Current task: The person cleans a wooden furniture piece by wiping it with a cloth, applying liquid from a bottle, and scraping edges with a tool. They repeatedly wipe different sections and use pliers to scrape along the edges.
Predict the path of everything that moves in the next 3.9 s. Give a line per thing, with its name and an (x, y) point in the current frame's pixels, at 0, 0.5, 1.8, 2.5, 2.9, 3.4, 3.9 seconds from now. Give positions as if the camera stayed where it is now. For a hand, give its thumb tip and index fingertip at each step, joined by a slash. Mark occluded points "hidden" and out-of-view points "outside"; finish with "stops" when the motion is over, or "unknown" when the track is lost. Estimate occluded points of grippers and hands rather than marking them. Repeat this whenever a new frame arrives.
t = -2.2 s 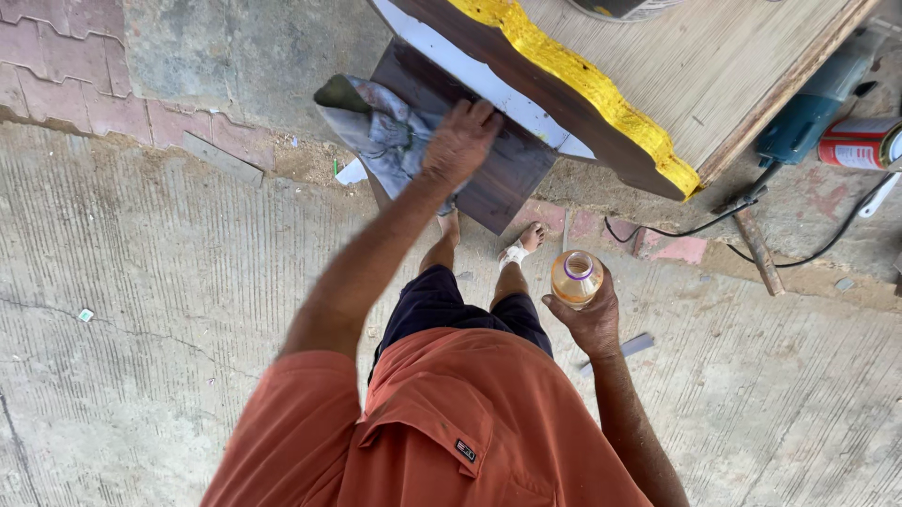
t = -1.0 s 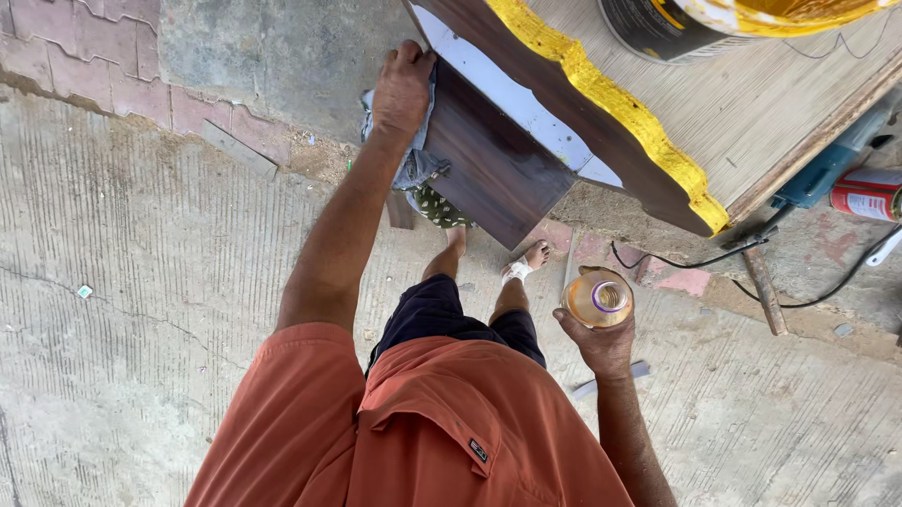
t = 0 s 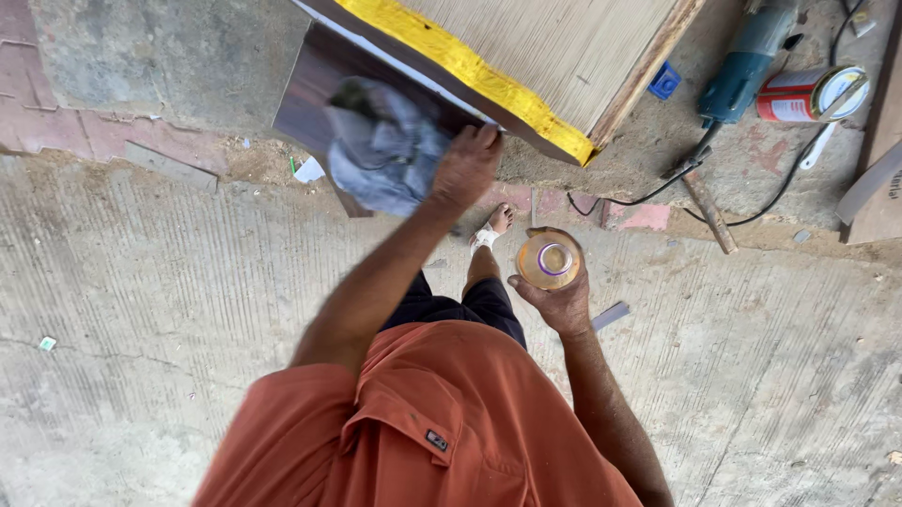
blue-grey cloth rag: (383, 146) (379, 156) (386, 165) (384, 170) (407, 167) (355, 152) (336, 144)
clear plastic bottle with orange label: (550, 261) (573, 256) (581, 260) (584, 255) (580, 253) (575, 243) (570, 243)
left hand: (471, 145)/(477, 133) (457, 135)/(473, 111) (469, 121)/(474, 106) (492, 151)/(478, 129) (401, 93)/(408, 71) (421, 104)/(425, 82) (390, 86)/(394, 63)
right hand: (511, 282)/(545, 237) (532, 279)/(564, 235) (538, 283)/(572, 236) (543, 278)/(573, 233) (540, 277)/(573, 227) (530, 268)/(567, 214) (528, 268)/(562, 216)

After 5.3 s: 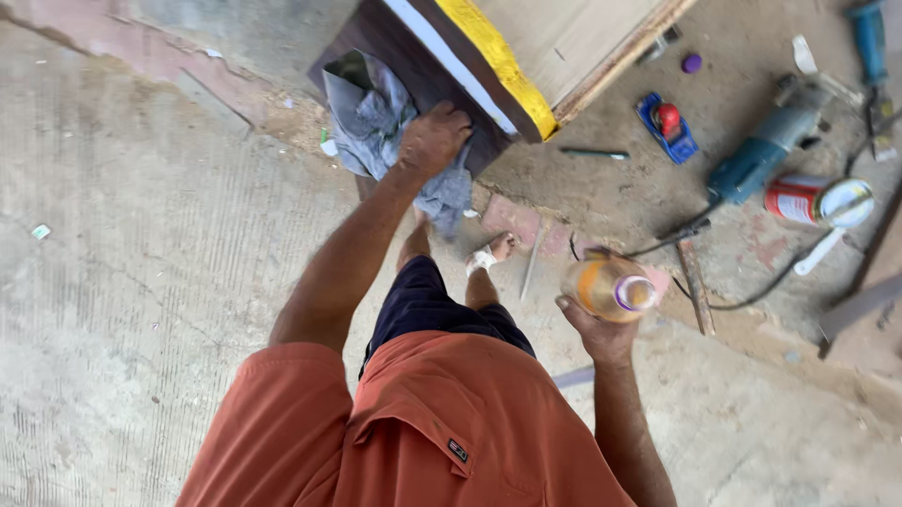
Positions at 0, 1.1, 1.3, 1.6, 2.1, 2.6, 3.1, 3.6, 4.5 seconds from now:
blue-grey cloth rag: (383, 134) (491, 177) (499, 176) (489, 173) (484, 171) (491, 170) (483, 161) (474, 164) (467, 170)
clear plastic bottle with orange label: (609, 289) (646, 314) (650, 317) (664, 316) (677, 319) (685, 322) (676, 336) (680, 330) (686, 329)
left hand: (462, 123)/(454, 119) (473, 106)/(465, 102) (473, 106)/(466, 105) (465, 90)/(455, 91) (464, 87)/(454, 91) (464, 95)/(456, 97) (440, 62)/(433, 63) (438, 64)/(433, 63) (433, 48)/(420, 57)
right hand: (558, 302)/(608, 260) (589, 325)/(654, 284) (594, 323)/(658, 283) (607, 316)/(669, 277) (619, 324)/(674, 289) (625, 327)/(683, 289) (619, 337)/(682, 304) (622, 328)/(687, 294) (621, 324)/(691, 289)

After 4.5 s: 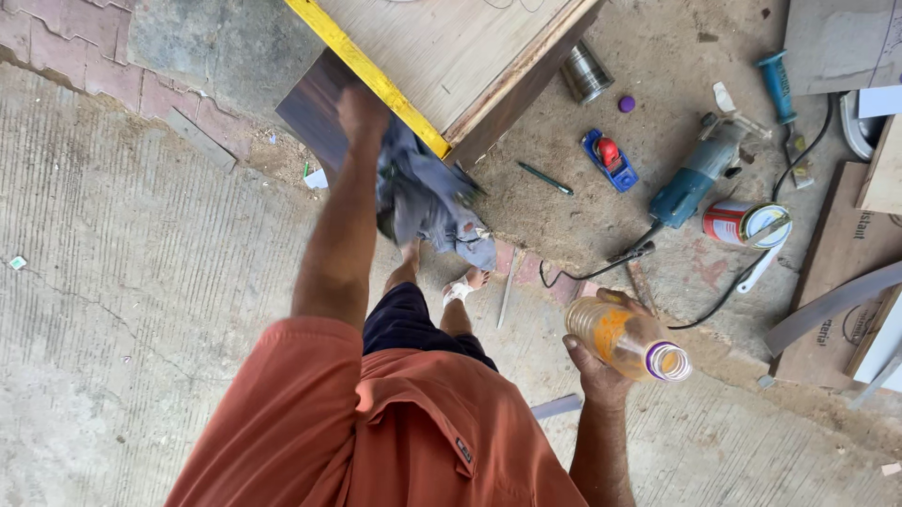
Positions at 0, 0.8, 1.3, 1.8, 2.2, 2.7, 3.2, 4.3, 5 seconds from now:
blue-grey cloth rag: (430, 197) (419, 161) (456, 207) (460, 205) (498, 197) (427, 222) (477, 205) (484, 204) (429, 222)
clear plastic bottle with orange label: (624, 341) (617, 354) (625, 347) (616, 352) (604, 355) (602, 349) (659, 259) (612, 218) (612, 218)
left hand: (395, 88)/(384, 96) (348, 48)/(339, 48) (447, 147)/(440, 143) (456, 158)/(465, 150) (516, 143)/(505, 141) (514, 142)/(502, 144) (481, 156)/(464, 157) (483, 162)/(477, 151) (515, 142)/(509, 143)
right hand: (566, 338)/(628, 302) (568, 352)/(628, 313) (568, 343)/(637, 303) (562, 352)/(637, 305) (557, 355)/(630, 307) (555, 357)/(632, 301) (599, 263)/(629, 242) (595, 263)/(651, 250) outside

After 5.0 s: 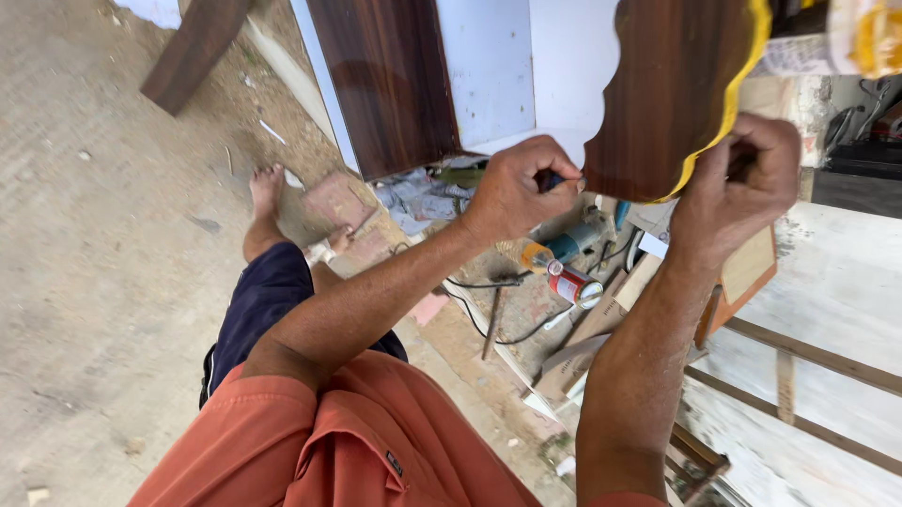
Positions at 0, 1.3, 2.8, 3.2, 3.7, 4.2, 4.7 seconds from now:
left hand: (565, 180)/(561, 179) (582, 174)/(580, 172) (571, 184)/(565, 179) (576, 177)/(573, 174) (570, 173)/(565, 173) stops
right hand: (703, 112)/(718, 119) (746, 97)/(756, 109) (735, 98)/(748, 118) (735, 100)/(747, 120) (740, 97)/(751, 115) (739, 103)/(756, 119) (746, 100)/(758, 117)

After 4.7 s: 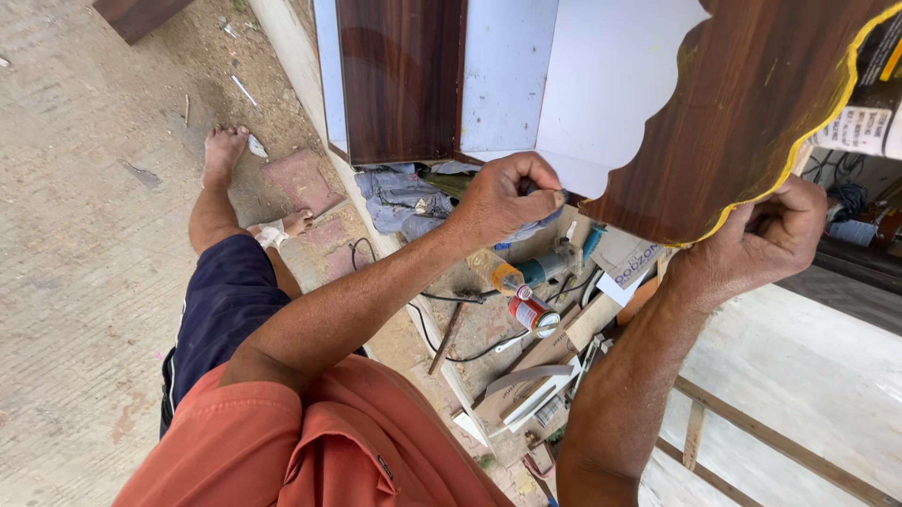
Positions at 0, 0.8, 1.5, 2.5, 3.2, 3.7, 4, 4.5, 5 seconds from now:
blue-grey cloth rag: (409, 197) (412, 197) (416, 198) (400, 190) (470, 186) (460, 186) (467, 185) (466, 184) (418, 176)
left hand: (568, 199)/(563, 196) (572, 198)/(568, 195) (568, 207)/(560, 203) (547, 215)/(553, 183) (603, 237)/(615, 227) (607, 224)/(624, 222) (612, 239)/(630, 229) (609, 242)/(640, 228) (543, 201)/(554, 191)
right hand: (751, 164)/(757, 183) (752, 162)/(757, 183) (743, 166)/(749, 187) (731, 159)/(738, 173) (713, 156)/(724, 162) (710, 158)/(722, 164) (713, 157)/(725, 165) (716, 159)/(727, 162) (721, 159)/(729, 164)

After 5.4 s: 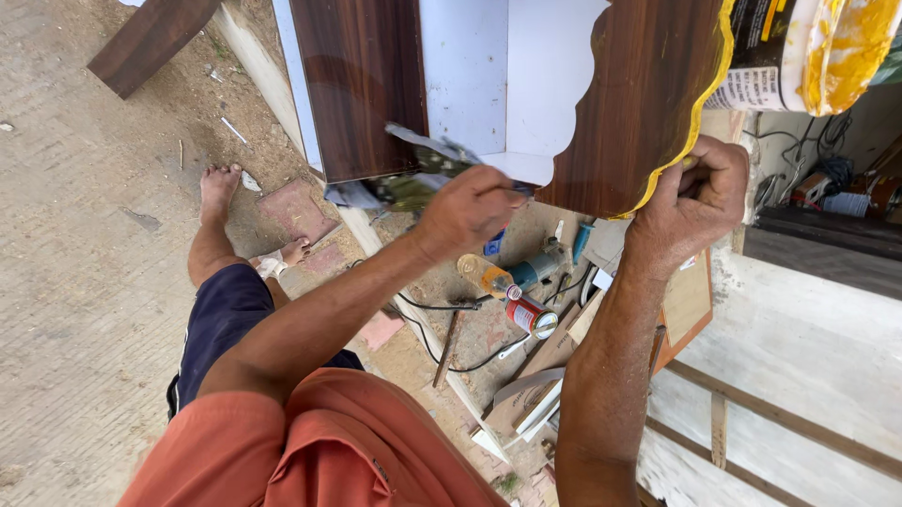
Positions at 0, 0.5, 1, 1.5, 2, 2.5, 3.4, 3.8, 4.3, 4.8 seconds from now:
left hand: (515, 210)/(520, 202) (534, 197)/(533, 180) (528, 194)/(544, 188) (538, 196)/(540, 187) (541, 197)/(541, 195) (531, 202)/(540, 197) (535, 197)/(536, 185) (535, 206)/(535, 202) (540, 195)/(536, 184) (523, 198)/(527, 188)

